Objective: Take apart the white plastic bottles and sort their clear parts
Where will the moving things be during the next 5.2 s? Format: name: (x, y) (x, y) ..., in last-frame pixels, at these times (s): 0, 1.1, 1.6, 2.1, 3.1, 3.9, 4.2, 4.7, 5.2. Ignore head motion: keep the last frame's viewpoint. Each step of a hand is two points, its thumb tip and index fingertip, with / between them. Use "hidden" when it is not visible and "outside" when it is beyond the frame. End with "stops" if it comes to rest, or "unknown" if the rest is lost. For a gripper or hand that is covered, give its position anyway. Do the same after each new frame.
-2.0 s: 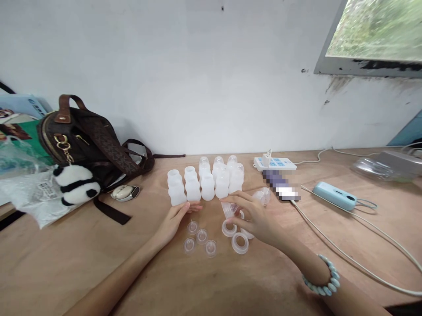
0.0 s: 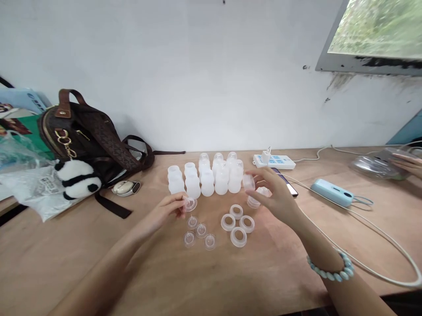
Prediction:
clear bottle nipple: (190, 204) (180, 227) (179, 231) stops
clear screw ring: (249, 182) (245, 213) stops
white plastic bottle: (204, 166) (204, 166) (204, 166) (203, 166) (218, 225) (185, 204) (209, 205) (201, 211) (205, 211)
clear dome cap: (204, 156) (204, 156) (204, 156) (204, 155) (248, 207) (265, 185) stops
clear screw ring: hidden hidden hidden hidden (238, 212) (205, 190) (228, 196) (224, 203) (226, 203)
clear bottle nipple: hidden hidden hidden hidden hidden (211, 187) (233, 194) (231, 202) (233, 201)
left hand: (191, 201)/(185, 210) (183, 221)/(181, 224) (180, 220)/(180, 225) (177, 216)/(180, 221) (219, 239)/(219, 216) (190, 209)/(187, 200) (206, 212)/(209, 196) (201, 209)/(206, 204) (205, 220)/(208, 200)
right hand: (248, 188)/(245, 175) (250, 210)/(242, 214) (229, 187)/(225, 193) (204, 153)/(205, 154) (237, 201)/(244, 214) (266, 173)/(267, 167) (227, 192)/(225, 194) (222, 220)/(219, 195) (224, 212)/(221, 188)

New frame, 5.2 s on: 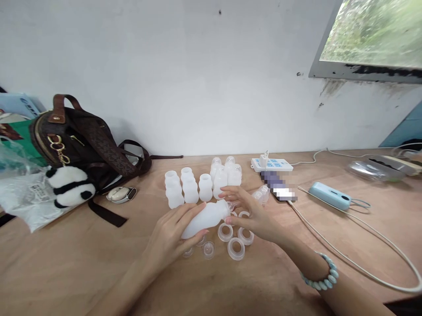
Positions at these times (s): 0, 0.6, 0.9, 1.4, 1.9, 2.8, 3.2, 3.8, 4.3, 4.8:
white plastic bottle: (203, 219) (195, 199) (211, 206) (210, 206) (205, 195) (206, 189) stops
clear screw ring: (225, 209) (232, 198) (226, 216) (217, 232) (211, 220) (222, 213) (228, 204) (226, 208) (234, 202) (233, 207)
clear bottle nipple: (232, 207) (239, 199) (235, 216) (225, 230) (216, 219) (229, 212) (236, 203) (235, 207) (229, 207) (184, 212)
left hand: (203, 228)/(207, 207) (201, 203)/(203, 193) (216, 216)/(216, 201) (202, 221)/(206, 209) (186, 211)/(190, 210) (194, 213)/(196, 215) (227, 206)/(225, 214) (235, 210)/(230, 213) (229, 203)/(229, 209) (187, 208)/(181, 213)
right hand: (223, 219)/(220, 194) (230, 205)/(228, 193) (225, 226)/(224, 216) (215, 250)/(213, 231) (207, 234)/(207, 218) (220, 222)/(217, 210) (227, 213)/(232, 203) (230, 215)/(229, 214) (233, 209)/(238, 194) (238, 211)/(229, 208)

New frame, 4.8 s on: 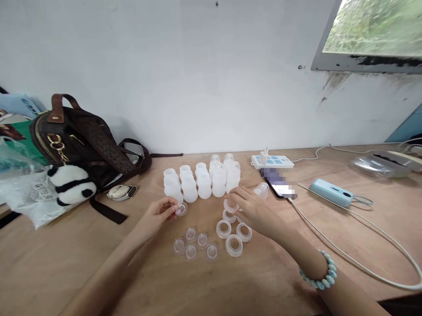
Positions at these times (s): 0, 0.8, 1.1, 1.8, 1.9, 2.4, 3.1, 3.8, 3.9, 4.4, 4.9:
clear screw ring: (231, 205) (237, 213) stops
clear bottle nipple: (181, 209) (175, 230) (176, 233) (176, 239) stops
white plastic bottle: (219, 183) (219, 183) (219, 183) (219, 183) (219, 183) (207, 194) (190, 230) (176, 203) (177, 204) (193, 216) (196, 219)
clear dome cap: (220, 169) (220, 169) (220, 169) (220, 169) (220, 169) (230, 175) (229, 209) (266, 208) (266, 208) (259, 211) (259, 211)
clear screw ring: hidden hidden hidden hidden hidden (224, 180) (216, 216) (195, 188) (197, 189) (216, 207) (220, 212)
clear bottle nipple: hidden hidden hidden hidden hidden hidden hidden (201, 184) (203, 184) (223, 204) (227, 210)
left hand: (184, 206)/(180, 210) (177, 222)/(178, 225) (179, 226)/(181, 229) (181, 218)/(182, 224) (181, 217)/(181, 224) (193, 227)/(189, 195) (180, 243)/(185, 226) (170, 204)/(174, 200) (172, 207)/(175, 201) (192, 225)/(194, 209) (192, 229)/(197, 211)
right hand: (236, 208)/(227, 205) (236, 208)/(233, 208) (233, 207)/(231, 208) (224, 175)/(216, 164) (221, 174)/(214, 164) (233, 173)/(233, 168) (215, 218)/(225, 218) (269, 209)/(269, 203) (268, 205)/(270, 199) (214, 207)/(216, 201) (216, 210)/(216, 212)

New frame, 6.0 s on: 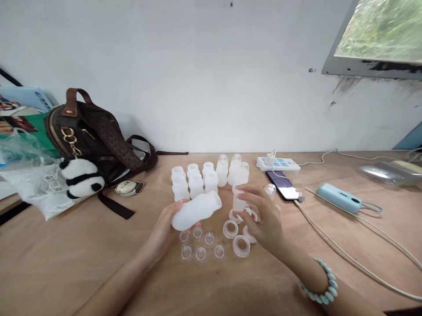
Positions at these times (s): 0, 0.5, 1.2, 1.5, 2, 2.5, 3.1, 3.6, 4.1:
white plastic bottle: (196, 211) (207, 207) (224, 184) (229, 180) stops
clear screw ring: (238, 199) (231, 214) (230, 186) (232, 198) (219, 216) (218, 227) (284, 178) (252, 223) (233, 221)
clear bottle nipple: (245, 201) (239, 215) (237, 203) (236, 199) (225, 218) (226, 228) (185, 207) (183, 224) (182, 224)
left hand: (185, 200)/(200, 205) (196, 209)/(200, 195) (187, 202)/(195, 199) (199, 208)/(202, 208) (224, 213)/(227, 220) (228, 222)/(220, 229) (185, 203)/(181, 211) (183, 219)/(175, 227) (183, 216)/(176, 227)
right hand: (239, 207)/(237, 198) (226, 224)/(224, 208) (226, 187)/(228, 179) (223, 205)/(230, 195) (228, 221)/(220, 218) (217, 241)/(213, 218) (281, 184)/(278, 168) (252, 228)/(245, 217) (238, 228)/(233, 221)

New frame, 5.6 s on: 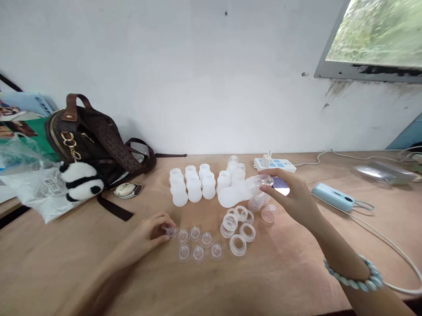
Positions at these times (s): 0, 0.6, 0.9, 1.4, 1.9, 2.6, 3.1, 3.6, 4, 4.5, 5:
clear bottle nipple: (171, 232) (169, 249) stops
white plastic bottle: (235, 193) (228, 197) (215, 207) (224, 200) (226, 197) (227, 215) (196, 203) (213, 197) (211, 196) (210, 197) (202, 194)
clear dome cap: (264, 182) (257, 184) (252, 192) (257, 189) (259, 187) (262, 200) (274, 206) (270, 207) stops
clear screw ring: (255, 185) (247, 190) (239, 197) (246, 193) (249, 190) (250, 205) (214, 192) (231, 193) (228, 190) (227, 190) (237, 181)
clear bottle nipple: hidden hidden hidden hidden hidden hidden (220, 187) (238, 190) (234, 185) (237, 183) (241, 180)
left hand: (170, 233)/(175, 232) (167, 227)/(171, 213) (214, 227)/(213, 197) (178, 199)/(191, 204) (178, 211)/(184, 224) (234, 237)/(233, 225) (207, 214)/(203, 207) (204, 205)/(207, 192) (211, 205)/(209, 198) (210, 207)/(207, 201) (212, 206)/(209, 201)
right hand: (261, 183)/(259, 177) (255, 186)/(252, 180) (249, 193)/(245, 189) (253, 187)/(251, 188) (255, 184)/(253, 186) (256, 191)/(262, 203) (271, 207)/(272, 199) (229, 190)/(227, 192) (224, 184)/(226, 189) (224, 187)/(221, 184) (236, 189)/(231, 171)

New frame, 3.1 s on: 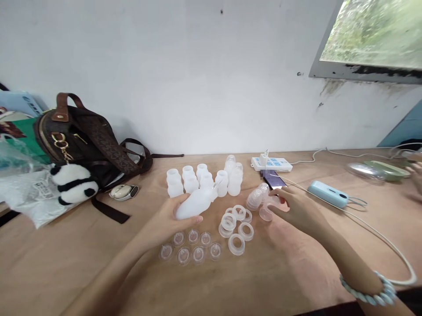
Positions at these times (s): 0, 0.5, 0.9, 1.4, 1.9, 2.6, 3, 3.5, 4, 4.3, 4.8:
white plastic bottle: (194, 204) (211, 197) (208, 195) (208, 197) (199, 194) (222, 186) (217, 176) (217, 170) stops
clear screw ring: (212, 191) (229, 192) (225, 189) (225, 190) (235, 180) (236, 188) (229, 192) (219, 198) (212, 217) (215, 225) (255, 177)
clear bottle nipple: (218, 186) (236, 189) (231, 184) (235, 182) (239, 179) hidden hidden (225, 200) (219, 218) (224, 224) (184, 210)
left hand: (204, 214)/(201, 207) (202, 205)/(205, 192) (208, 205)/(206, 198) (208, 207)/(204, 201) (209, 206)/(207, 201) (195, 199)/(195, 187) (188, 198)/(191, 189) (209, 203)/(212, 208) (222, 213)/(223, 218) (222, 220)/(221, 226) (184, 205)/(180, 214)
right hand: (269, 205)/(269, 197) (227, 189)/(225, 191) (221, 184)/(224, 188) (221, 186)/(218, 184) (233, 189)/(228, 171) (230, 196)/(233, 191) (219, 188)/(224, 185) (214, 207)/(222, 198) (214, 228)/(215, 220) (208, 248)/(213, 221) (254, 179)/(257, 171)

